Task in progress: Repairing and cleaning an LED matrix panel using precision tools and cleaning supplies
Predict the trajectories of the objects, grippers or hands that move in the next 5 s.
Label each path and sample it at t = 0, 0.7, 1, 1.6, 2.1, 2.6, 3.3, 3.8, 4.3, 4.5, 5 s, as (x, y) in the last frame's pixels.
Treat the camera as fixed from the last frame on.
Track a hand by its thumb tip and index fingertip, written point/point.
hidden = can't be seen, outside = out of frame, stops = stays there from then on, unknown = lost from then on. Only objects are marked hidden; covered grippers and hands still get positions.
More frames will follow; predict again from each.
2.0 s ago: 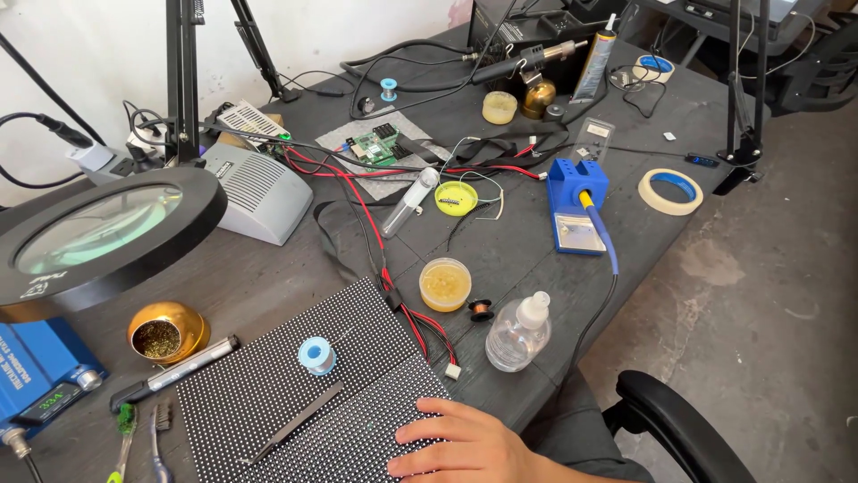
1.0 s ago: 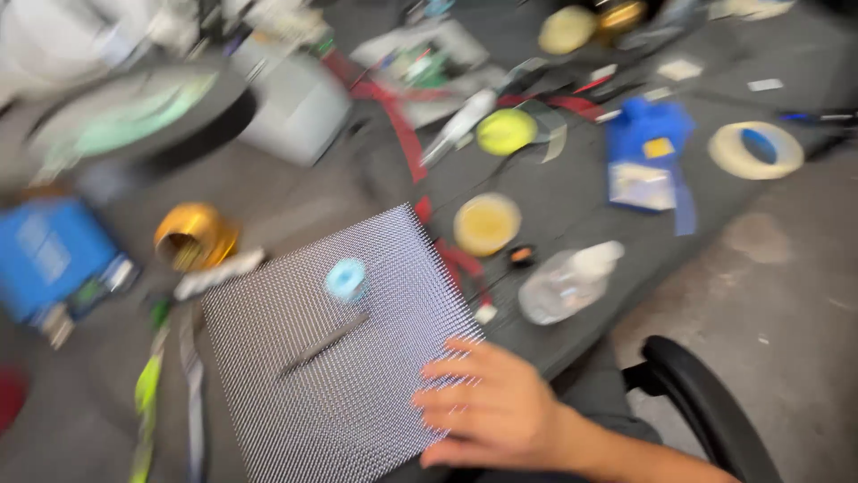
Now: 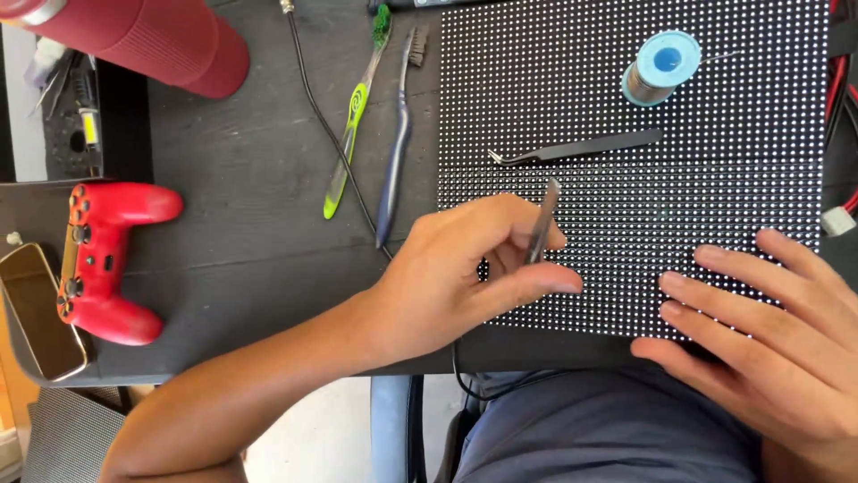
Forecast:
straight silver tweezers: (542, 225) (553, 247) (549, 245) (550, 249) (546, 249) (546, 251) (540, 251) (538, 246) (540, 247) stops
left hand: (566, 294)/(555, 251) (577, 301)/(555, 267) (575, 298)/(556, 269) (577, 303)/(559, 274) (574, 297)/(551, 272) (577, 298)/(539, 276) (575, 294)/(541, 279) (575, 294)/(541, 277) (576, 294)/(541, 279) stops

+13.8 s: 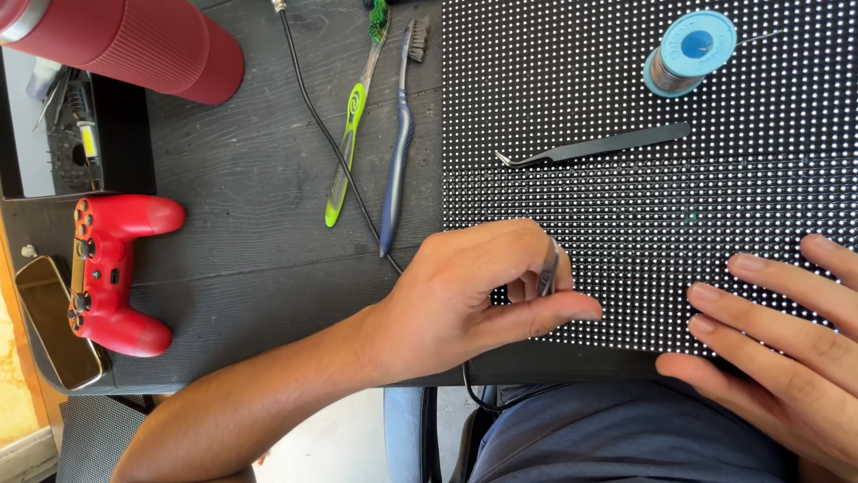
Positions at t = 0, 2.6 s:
straight silver tweezers: (548, 268) outside
left hand: (588, 319)/(547, 303) outside/(50, 298)
right hand: (661, 361)/(700, 321) (820, 296)/(777, 281)

